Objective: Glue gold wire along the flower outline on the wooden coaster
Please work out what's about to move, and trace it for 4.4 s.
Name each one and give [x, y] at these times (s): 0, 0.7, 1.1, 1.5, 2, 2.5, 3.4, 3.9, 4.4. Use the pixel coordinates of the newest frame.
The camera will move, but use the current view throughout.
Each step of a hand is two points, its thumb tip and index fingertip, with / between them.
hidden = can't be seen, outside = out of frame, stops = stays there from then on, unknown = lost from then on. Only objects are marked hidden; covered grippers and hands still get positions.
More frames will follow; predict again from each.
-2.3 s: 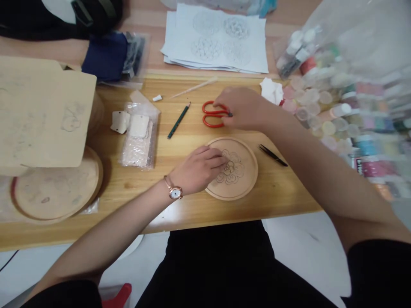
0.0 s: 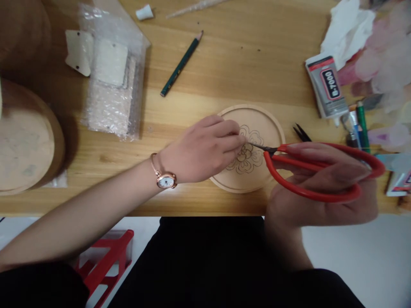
right hand: [365, 152]/[293, 150] [360, 155]/[292, 157] [364, 164]/[293, 149] [358, 164]/[292, 148] [351, 165]/[297, 144] [348, 165]/[291, 147] [347, 160]/[288, 149] unknown

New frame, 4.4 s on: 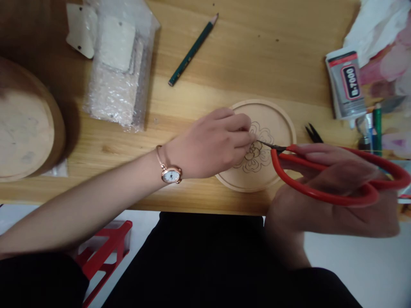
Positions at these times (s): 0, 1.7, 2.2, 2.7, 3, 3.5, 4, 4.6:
red-handled scissors: [325, 170] hidden [260, 54] stops
black tweezers: [315, 135] [315, 135] [315, 135] [315, 135] [308, 137] outside [313, 125] [284, 148]
thin gold wire: hidden [244, 224] [266, 218] hidden hidden hidden hidden hidden
left hand: [253, 151]/[246, 149] [252, 149]/[250, 146] [254, 152]/[258, 157] [228, 129]/[257, 110] [217, 161]/[243, 131] [221, 158]/[228, 139] [228, 165]/[230, 151] [232, 175]/[230, 157]

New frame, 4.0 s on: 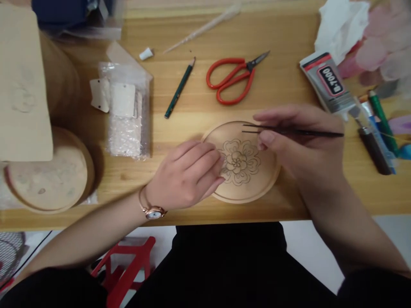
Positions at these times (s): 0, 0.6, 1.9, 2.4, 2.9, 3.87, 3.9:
black tweezers: [294, 131] [269, 155] [267, 156] [267, 156] [266, 157] [264, 172] [263, 171]
left hand: [224, 178]/[223, 164] [229, 185]/[225, 169] [230, 187]/[233, 164] stops
right hand: [256, 134]/[256, 117] [246, 160]/[238, 160] [244, 159]/[240, 161] [244, 160]/[239, 161] [244, 160]/[239, 162] [244, 166]/[236, 163] [243, 166]/[235, 164]

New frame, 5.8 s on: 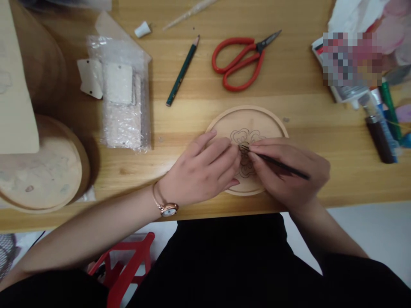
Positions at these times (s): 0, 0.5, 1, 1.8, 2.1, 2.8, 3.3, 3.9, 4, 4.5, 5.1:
black tweezers: [276, 163] [273, 164] [303, 151] [312, 146] [310, 146] [306, 148] [289, 155] [304, 149] [307, 149] [305, 149] [265, 152]
left hand: [241, 179]/[240, 155] [241, 180]/[240, 157] [239, 181]/[238, 158] [236, 175]/[236, 149] [237, 175]/[236, 148] [237, 173]/[241, 139] [236, 176]/[239, 147] [236, 172]/[236, 147] [237, 172]/[236, 147] [236, 174]/[236, 148] [235, 179]/[236, 158]
right hand: [252, 156]/[247, 153] [252, 157]/[246, 154] [270, 145]/[273, 140] [280, 139]/[283, 135] [276, 140]/[280, 136] [273, 142]/[276, 137] [261, 150]/[260, 149] [273, 144]/[275, 141] [275, 143]/[278, 141] [271, 150]/[265, 140] [257, 154]/[240, 147]

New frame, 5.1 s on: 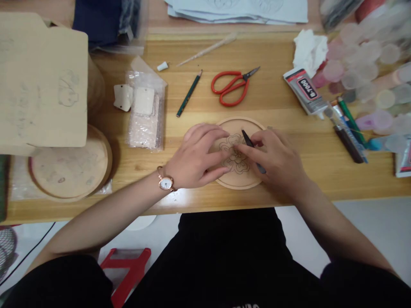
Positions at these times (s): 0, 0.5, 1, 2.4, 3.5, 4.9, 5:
black tweezers: [253, 151] [250, 151] [251, 151] [255, 147] [250, 151] [271, 142] [272, 141]
left hand: [230, 171]/[231, 156] [231, 175]/[231, 156] [231, 176]/[231, 156] [234, 178]/[231, 156] [235, 178]/[231, 156] [236, 186]/[229, 159] [237, 185]/[230, 158]
right hand: [247, 152]/[234, 147] [243, 153]/[232, 149] [243, 153]/[233, 147] [246, 151]/[236, 146] [243, 154]/[235, 148] [260, 141]/[251, 135] [261, 139]/[252, 129]

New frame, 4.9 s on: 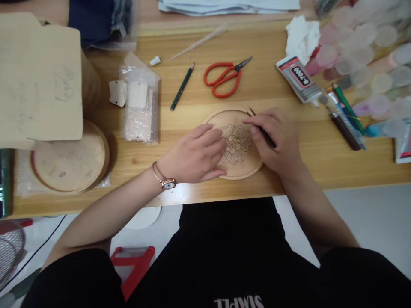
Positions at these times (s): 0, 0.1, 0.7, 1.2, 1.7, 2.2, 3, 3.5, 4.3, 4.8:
black tweezers: [263, 129] [263, 128] [266, 125] [293, 133] [270, 138] [269, 119] [259, 149] [273, 156] [276, 141] [268, 145]
left hand: [230, 174]/[224, 149] [230, 174]/[224, 149] [230, 173]/[226, 149] [233, 176]/[225, 148] [233, 175]/[226, 148] [244, 172]/[230, 147] [242, 165]/[229, 146] stops
right hand: [252, 128]/[242, 124] [253, 127]/[243, 117] [256, 125]/[250, 111] [283, 130]/[275, 126] [262, 153]/[263, 138] [269, 133]/[260, 122] [257, 150]/[254, 144] [261, 155]/[264, 146] [259, 140]/[261, 139] [248, 144]/[253, 132]

